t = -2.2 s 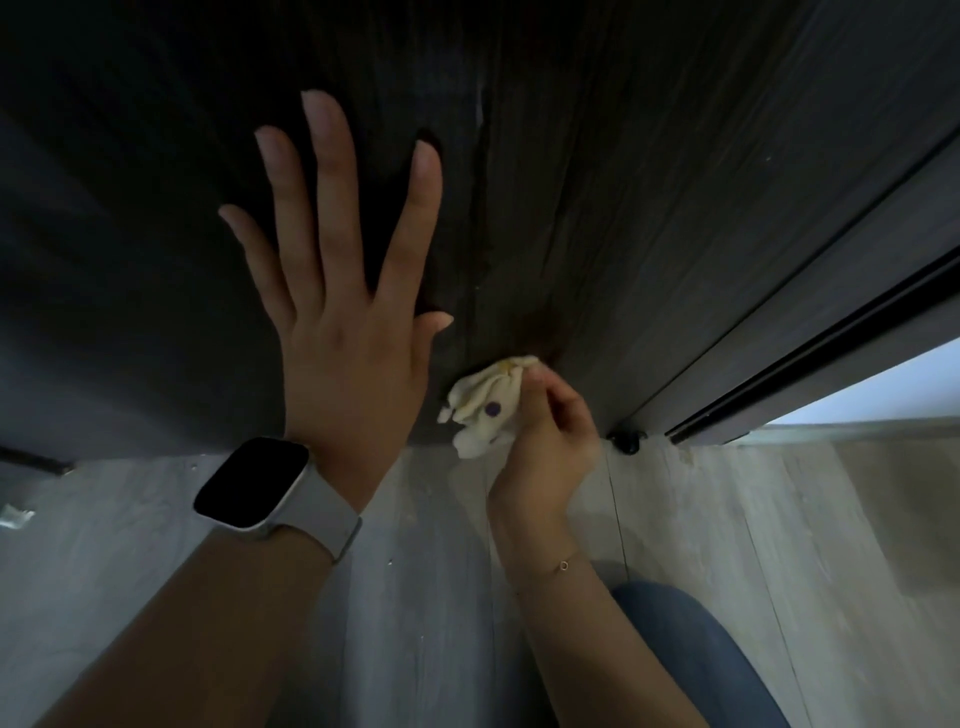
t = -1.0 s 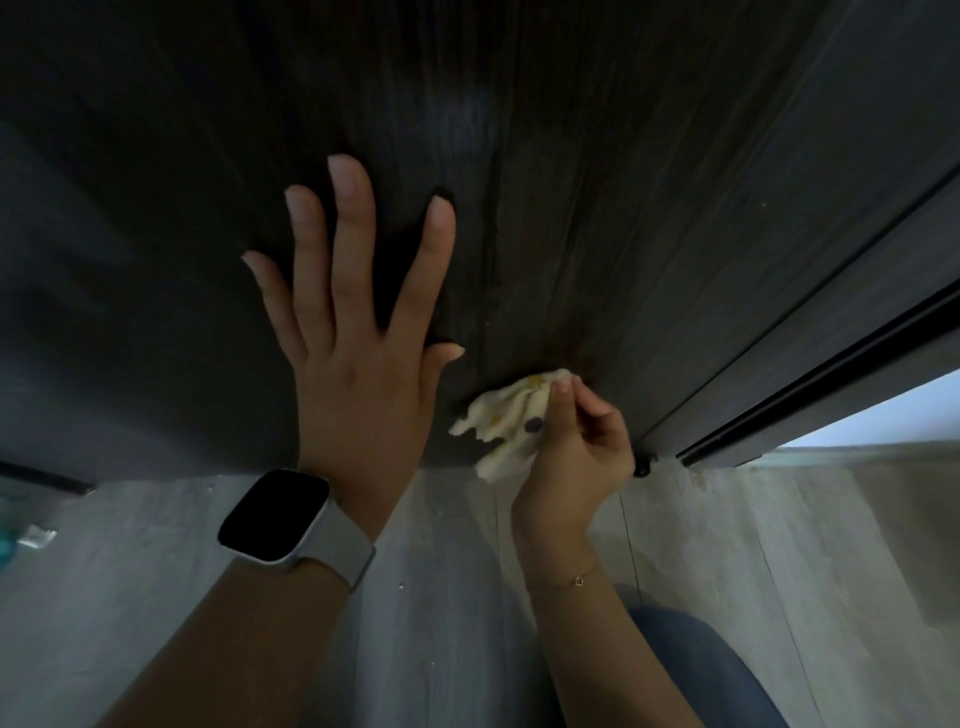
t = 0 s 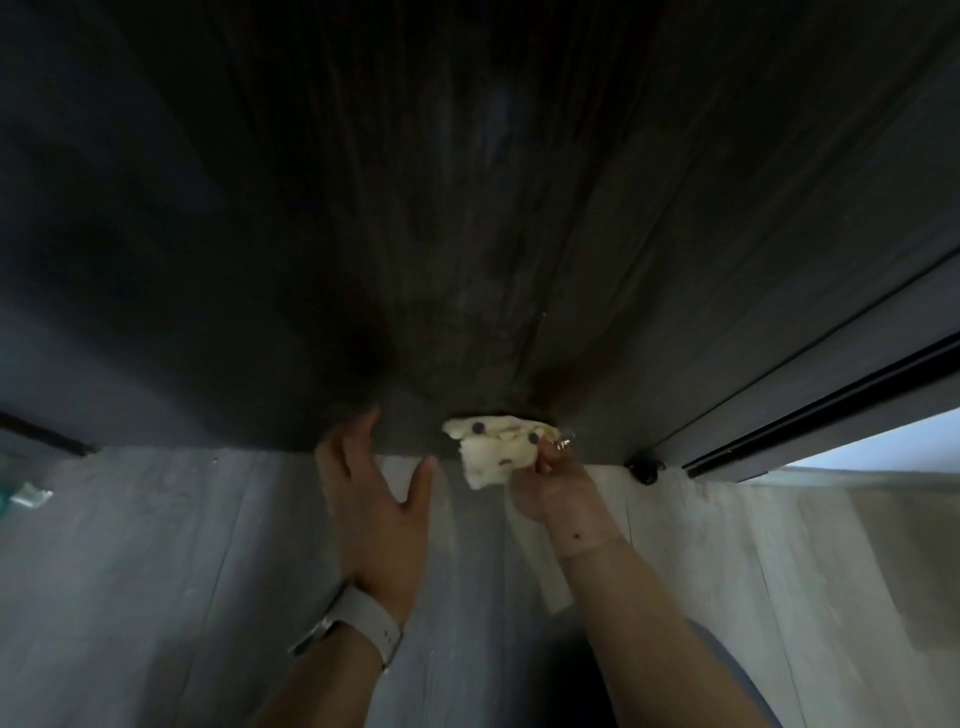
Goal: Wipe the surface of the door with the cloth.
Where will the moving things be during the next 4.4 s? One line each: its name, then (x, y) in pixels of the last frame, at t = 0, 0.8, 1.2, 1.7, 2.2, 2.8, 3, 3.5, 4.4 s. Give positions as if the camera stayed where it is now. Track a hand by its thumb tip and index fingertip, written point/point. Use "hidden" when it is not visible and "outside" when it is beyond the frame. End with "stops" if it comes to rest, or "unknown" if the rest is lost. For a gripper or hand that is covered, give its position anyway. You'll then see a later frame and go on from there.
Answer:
pale yellow cloth: (498, 447) (429, 391) (508, 438) (492, 360) (562, 229) (677, 322) (605, 430) (726, 331) hidden
left hand: (430, 455)/(372, 409) (449, 377)/(417, 363) (511, 430)/(505, 428) (530, 373)/(546, 357) (566, 278)/(629, 217) (618, 345)/(689, 323) (571, 453)/(609, 428) (667, 377)/(719, 344) unknown
right hand: (528, 451)/(522, 438) (672, 411)/(668, 363) (685, 397)/(675, 344) (691, 404)/(672, 347) (765, 376)/(774, 307) (765, 368)/(785, 315) (811, 395)/(817, 337) (893, 375)/outside unknown

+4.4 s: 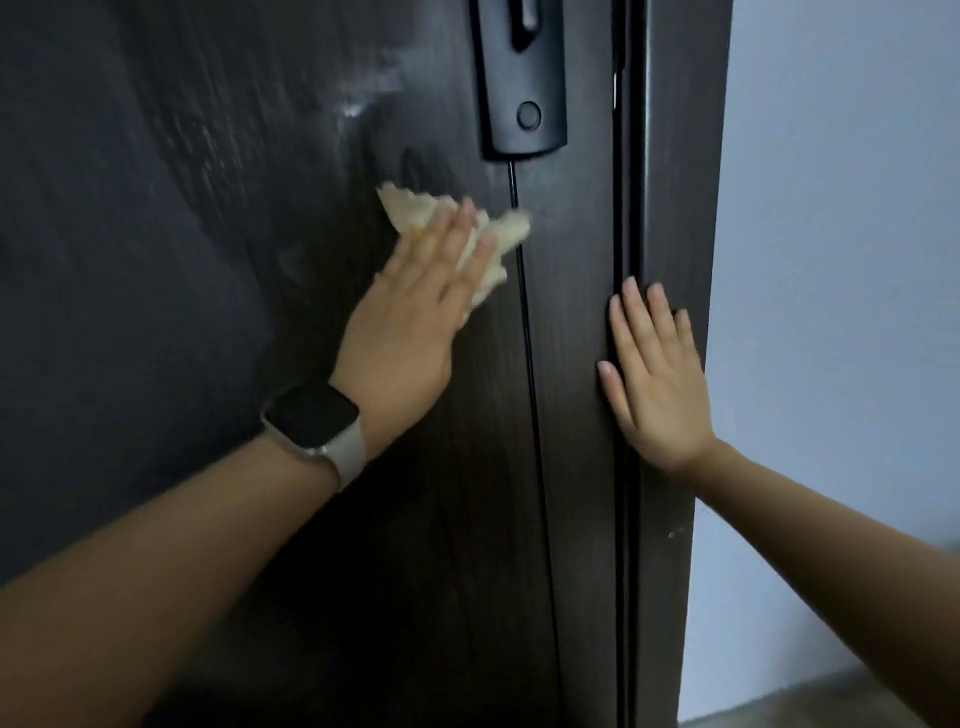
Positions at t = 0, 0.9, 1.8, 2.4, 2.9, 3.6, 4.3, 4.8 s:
pale yellow cloth: (454, 240) (558, 228) (613, 395) (613, 512) (613, 721) (607, 652) (552, 726) (558, 573)
left hand: (434, 301)/(480, 224) (558, 271)/(580, 200) (605, 422)/(617, 371) (587, 520)/(601, 501) (605, 724)/(605, 727) (599, 673)/(613, 659) outside (530, 579)/(552, 566)
right hand: (607, 351)/(622, 289) (643, 374)/(666, 311) (647, 429)/(661, 372) (643, 603)/(647, 543) (641, 655)/(652, 598) (635, 652)/(653, 595) (636, 658)/(651, 596) (608, 530)/(607, 473)

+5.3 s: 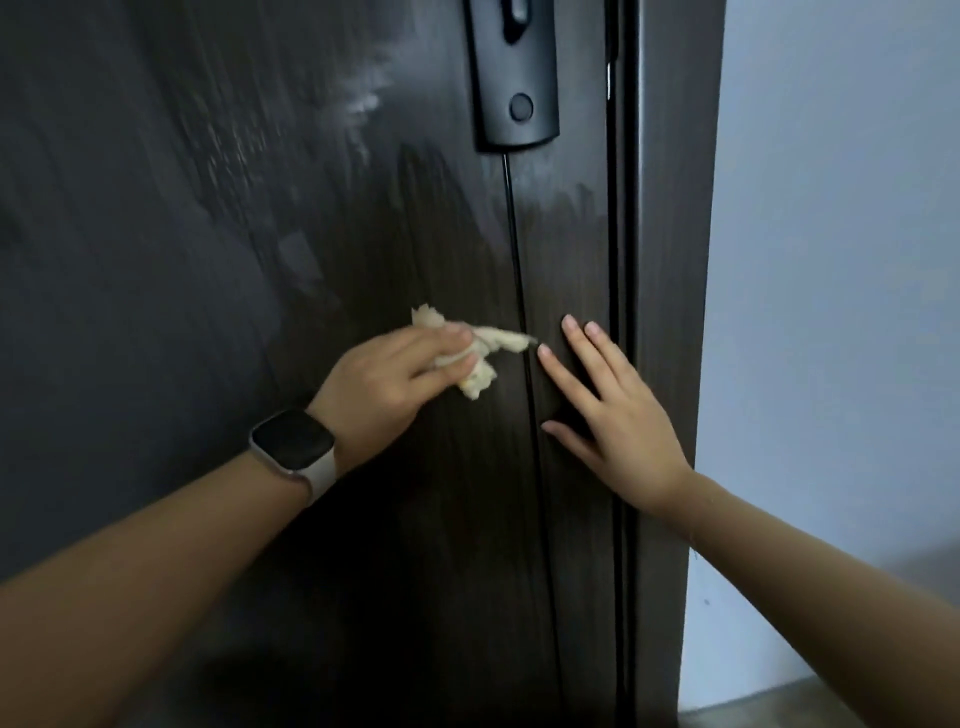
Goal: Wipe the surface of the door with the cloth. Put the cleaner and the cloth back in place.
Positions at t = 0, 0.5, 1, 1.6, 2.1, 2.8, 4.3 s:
pale yellow cloth: (471, 350) (444, 115) (523, 199) (424, 486) outside outside hidden
left hand: (456, 363)/(476, 339) (421, 154)/(438, 125) (491, 236)/(515, 204) (409, 504)/(430, 473) outside outside unknown
right hand: (546, 419)/(548, 346) (529, 312)/(557, 217) (576, 356)/(647, 249) (516, 528)/(502, 454) outside outside unknown

